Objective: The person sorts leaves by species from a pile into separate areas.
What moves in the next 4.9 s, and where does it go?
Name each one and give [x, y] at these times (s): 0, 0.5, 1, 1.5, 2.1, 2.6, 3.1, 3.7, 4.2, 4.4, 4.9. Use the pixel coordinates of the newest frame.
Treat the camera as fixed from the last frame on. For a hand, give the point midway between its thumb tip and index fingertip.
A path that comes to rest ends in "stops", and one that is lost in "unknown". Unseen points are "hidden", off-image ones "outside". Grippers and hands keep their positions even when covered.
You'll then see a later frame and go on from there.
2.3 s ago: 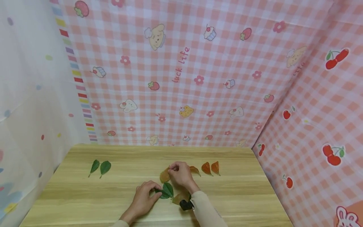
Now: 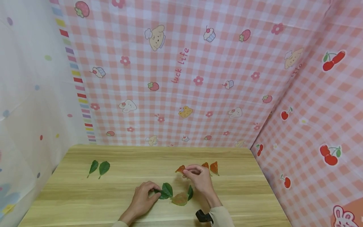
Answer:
orange leaf: [181, 169] [187, 168] [197, 166] [213, 164] [226, 164] [224, 166] stops
broad green leaf: [161, 194] [161, 194] [161, 194] [161, 194] [161, 194] [161, 194] [161, 194] [161, 194] [160, 194] [160, 194] [154, 190]
left hand: [162, 189] [162, 189] [162, 189] [162, 189] [162, 189] [162, 189] [162, 189] [162, 189] [162, 189] [161, 189] [155, 186]
right hand: [183, 168] [189, 167] [199, 166] [213, 165] [224, 167] [224, 168] stops

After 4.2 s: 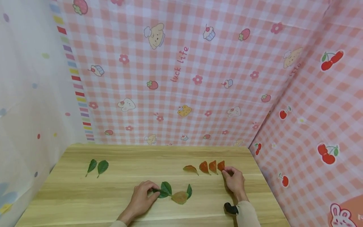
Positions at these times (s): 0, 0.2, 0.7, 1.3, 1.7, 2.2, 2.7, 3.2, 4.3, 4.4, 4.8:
broad green leaf: [159, 193] [159, 193] [153, 189] [142, 187] [136, 183] [133, 177] [124, 175] [119, 173] [117, 165] stops
left hand: [161, 188] [160, 188] [154, 185] [144, 182] [139, 175] [135, 176] [126, 175] [119, 174] [116, 167] stops

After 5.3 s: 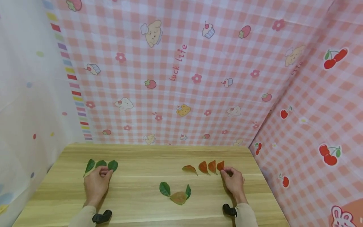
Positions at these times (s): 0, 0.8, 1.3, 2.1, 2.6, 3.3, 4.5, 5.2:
left hand: [113, 167] [112, 167] [110, 166] [139, 174] [165, 190] [174, 191] [188, 185] [185, 185]
right hand: [220, 167] [219, 167] [223, 165] [215, 170] [196, 175] [186, 189] [185, 194] [186, 195]

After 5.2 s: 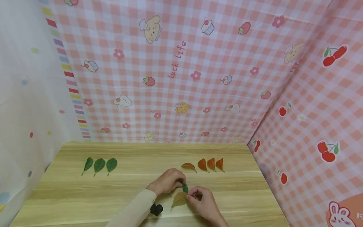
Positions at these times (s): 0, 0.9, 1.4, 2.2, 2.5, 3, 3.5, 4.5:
orange leaf with pale underside: [180, 199] [202, 189] [204, 182] [213, 185] [213, 184] [218, 182] [219, 182] [236, 177]
right hand: [186, 193] [206, 182] [209, 180] [217, 177] [215, 179] [217, 176] [220, 177] [235, 174]

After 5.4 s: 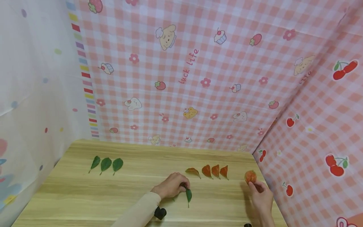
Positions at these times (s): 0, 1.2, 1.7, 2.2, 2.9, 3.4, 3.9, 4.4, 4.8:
orange leaf with pale underside: [250, 177] [237, 172] [232, 173] stops
narrow green leaf: [189, 195] [189, 195] [189, 195] [189, 195] [189, 195] [190, 195] [195, 188] [191, 176] [178, 171]
left hand: [187, 187] [187, 187] [187, 187] [187, 187] [187, 187] [187, 188] [190, 184] [185, 174] [173, 170]
right hand: [246, 179] [238, 170] [232, 172] stops

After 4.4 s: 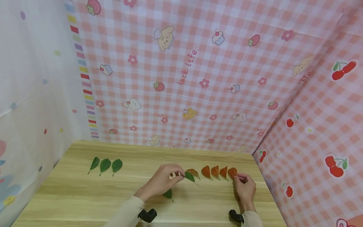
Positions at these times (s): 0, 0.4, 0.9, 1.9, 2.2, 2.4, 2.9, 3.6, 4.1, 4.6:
narrow green leaf: [189, 177] [177, 172] [156, 169] [134, 171] [131, 172] [130, 173] [130, 176] [130, 170] [131, 168] [128, 167]
left hand: [184, 175] [172, 171] [152, 165] [136, 166] [134, 166] [131, 167] [133, 173] [131, 171] [130, 169] [128, 168]

